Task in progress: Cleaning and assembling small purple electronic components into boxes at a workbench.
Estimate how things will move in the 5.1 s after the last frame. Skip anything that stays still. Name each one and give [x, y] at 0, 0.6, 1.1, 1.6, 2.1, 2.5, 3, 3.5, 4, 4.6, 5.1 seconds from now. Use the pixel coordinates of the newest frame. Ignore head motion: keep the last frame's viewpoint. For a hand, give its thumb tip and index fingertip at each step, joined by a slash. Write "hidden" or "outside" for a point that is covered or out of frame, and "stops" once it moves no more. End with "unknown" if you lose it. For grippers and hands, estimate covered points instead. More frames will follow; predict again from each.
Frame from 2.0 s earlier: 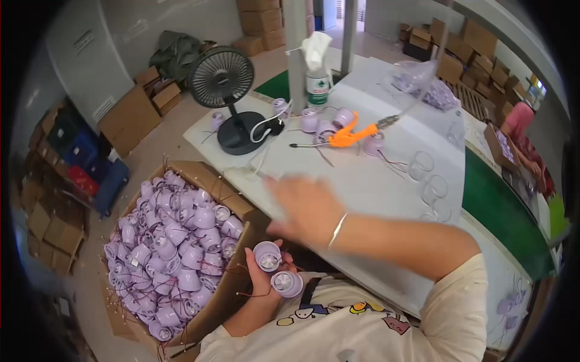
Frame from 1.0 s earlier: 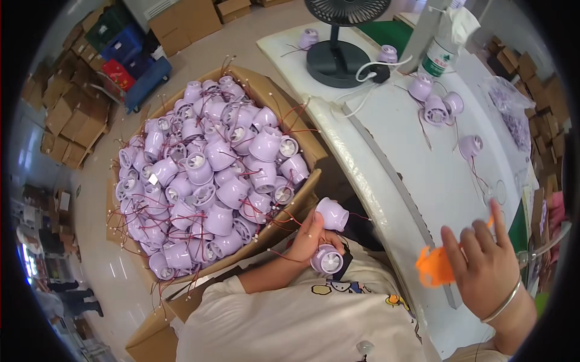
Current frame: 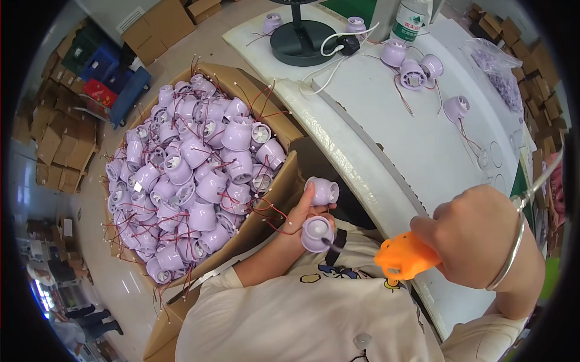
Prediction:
orange air blow gun: [415, 253] [433, 239] [457, 218] [472, 198] [412, 146] [411, 125] [417, 142] [429, 175] [439, 174] [445, 131] [445, 131]
pair of purple wired housings: [320, 213] [314, 234] [406, 102] [428, 112] stops
pair of purple wired housings: hidden hidden hidden hidden [426, 336] [367, 302] [370, 314] [373, 325] [375, 337] [399, 254] [271, 192]
left hand: [307, 184]/[330, 196] [307, 201]/[335, 202] [426, 75]/[406, 63] [441, 198]/[456, 149] [406, 163]/[405, 152] [412, 157]/[408, 136] [416, 171]/[414, 157] [425, 199]/[428, 180] [424, 203]/[428, 175] [423, 252]/[430, 256] [280, 193]/[316, 182]
right hand: [446, 248]/[437, 232] [459, 242]/[451, 227] [464, 215]/[463, 199] [452, 219]/[459, 195] outside [372, 306]/[379, 316] [367, 300]/[373, 301] [395, 278]/[396, 280] [379, 336]/[381, 334] [423, 297]/[443, 256] [320, 241]/[332, 207]

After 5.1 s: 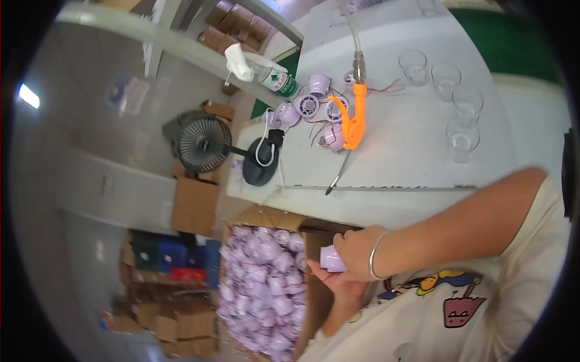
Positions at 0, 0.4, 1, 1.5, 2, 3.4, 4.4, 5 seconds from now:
orange air blow gun: [354, 121] [355, 119] [378, 190] [390, 219] [402, 222] [415, 230] [391, 170] [335, 148]
pair of purple wired housings: [333, 259] [331, 254] [346, 243] [355, 235] [361, 238] [337, 254] [317, 115] [317, 115]
left hand: [306, 264]/[334, 236] [295, 254]/[330, 230] [311, 249]/[326, 230] [360, 239]/[330, 230] [337, 234]/[359, 222] [315, 244]/[340, 232] [379, 195]/[355, 150] [334, 159]/[325, 150]
right hand: [348, 275]/[346, 246] [349, 122]/[337, 116] [379, 171]/[363, 170] [396, 207]/[392, 198] [410, 216]/[407, 204] [426, 212]/[412, 199] [384, 183]/[367, 159] unknown

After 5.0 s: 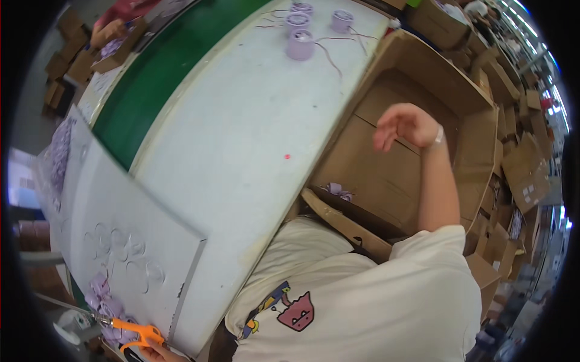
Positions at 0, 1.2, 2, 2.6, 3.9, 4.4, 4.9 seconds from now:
orange air blow gun: [140, 334] [132, 344] [136, 342] [132, 330] [129, 308] [169, 355] outside
pair of purple wired housings: [337, 190] [322, 195] [324, 195] [355, 177] [246, 339] [238, 331] [218, 339]
left hand: [147, 341]/[141, 339] [133, 347]/[131, 344] [139, 347]/[135, 346] [147, 357]/[139, 356] [234, 361]/[226, 349] [226, 351]/[223, 343] [219, 347]/[209, 360]
right hand: [401, 151]/[368, 129] [334, 203]/[324, 191] [330, 197]/[328, 189] [358, 175]/[353, 172] [137, 310]/[132, 321] [161, 352]/[158, 361] outside

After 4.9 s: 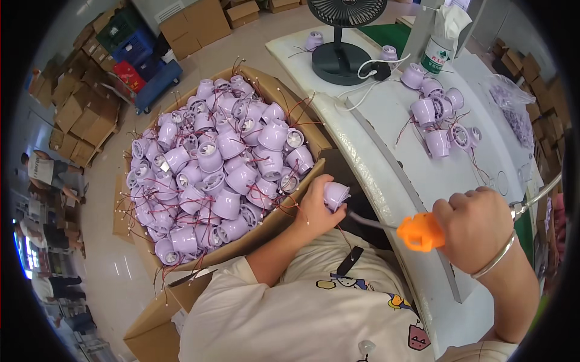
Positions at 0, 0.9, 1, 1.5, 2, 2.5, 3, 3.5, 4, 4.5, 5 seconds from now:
orange air blow gun: [429, 231] [440, 253] [444, 253] [427, 252] [440, 265] [454, 241] [450, 221] [469, 189] stops
pair of purple wired housings: [335, 195] [332, 224] [336, 223] [339, 204] [335, 214] [346, 189] [403, 108] hidden hidden hidden hidden
left hand: [342, 205]/[332, 180] [324, 204]/[358, 209] [331, 207]/[354, 205] [346, 213]/[339, 182] [322, 191]/[354, 199] [335, 162]/[367, 166] [409, 87]/[400, 86] [434, 181]/[437, 164] [422, 134]/[421, 133] [396, 96]/[393, 94] [411, 111]/[408, 106]
right hand: [447, 234]/[453, 231] [453, 252]/[464, 240] [453, 262]/[464, 248] [448, 259]/[456, 248] [462, 267]/[469, 257] [473, 245]/[478, 236] [451, 223]/[458, 207] [458, 302]/[467, 300] [381, 361]/outside [354, 319]/[369, 317] [359, 311]/[369, 309]

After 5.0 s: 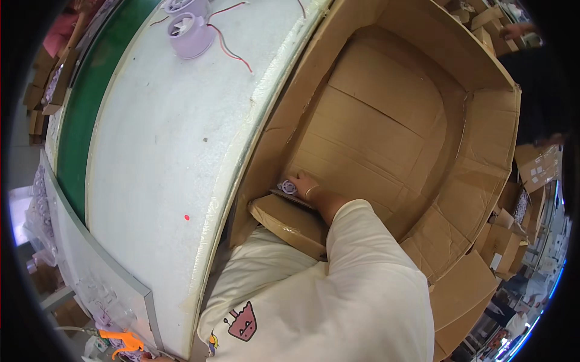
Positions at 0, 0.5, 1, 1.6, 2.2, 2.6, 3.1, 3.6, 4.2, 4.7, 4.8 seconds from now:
pair of purple wired housings: [287, 186] [284, 189] [305, 179] [298, 187] [290, 196] [328, 192] [332, 206] [322, 191] [184, 277] hidden hidden
left hand: [139, 357]/[137, 353] [142, 358]/[141, 352] [146, 361]/[144, 352] [144, 359]/[144, 354] [145, 359]/[145, 355] [143, 358]/[142, 352] [142, 357]/[142, 354] [140, 357]/[141, 354] outside outside outside
right hand: [296, 190]/[286, 180] [298, 185]/[289, 179] [321, 186]/[323, 173] [295, 193]/[295, 171] [289, 184]/[291, 181] [326, 181]/[327, 185] [325, 198]/[329, 203] [325, 182]/[326, 189] [326, 185]/[292, 202] outside outside

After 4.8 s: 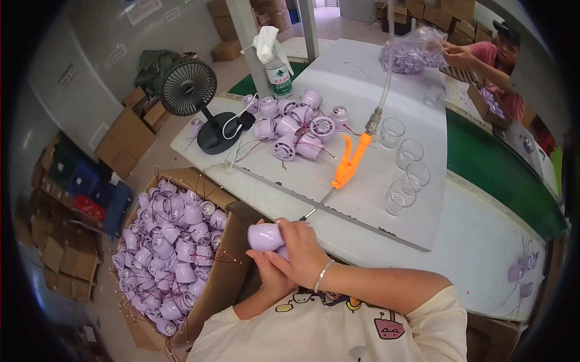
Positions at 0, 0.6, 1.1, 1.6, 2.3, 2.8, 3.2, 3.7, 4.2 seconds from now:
orange air blow gun: [350, 164] [348, 163] [301, 194] [298, 225] [302, 212] [326, 211] [342, 196] [350, 181] [337, 151]
pair of purple wired housings: [270, 240] [248, 237] [242, 236] [238, 235] [232, 234] [242, 233] [248, 232] [281, 120] hidden
left hand: [247, 251]/[266, 224] [235, 230]/[239, 218] [248, 238]/[224, 221] [230, 230]/[228, 221] [231, 238]/[215, 224] [243, 232]/[227, 216] [228, 216]/[255, 206] [288, 112]/[272, 103] [282, 128]/[280, 114]
right hand: [272, 257]/[282, 222] [350, 162]/[348, 158] [316, 186]/[300, 172] [313, 224]/[314, 207] [315, 219]/[322, 198] [334, 210]/[342, 190] [354, 205]/[362, 183] [350, 172]/[348, 164] [371, 210]/[365, 186]

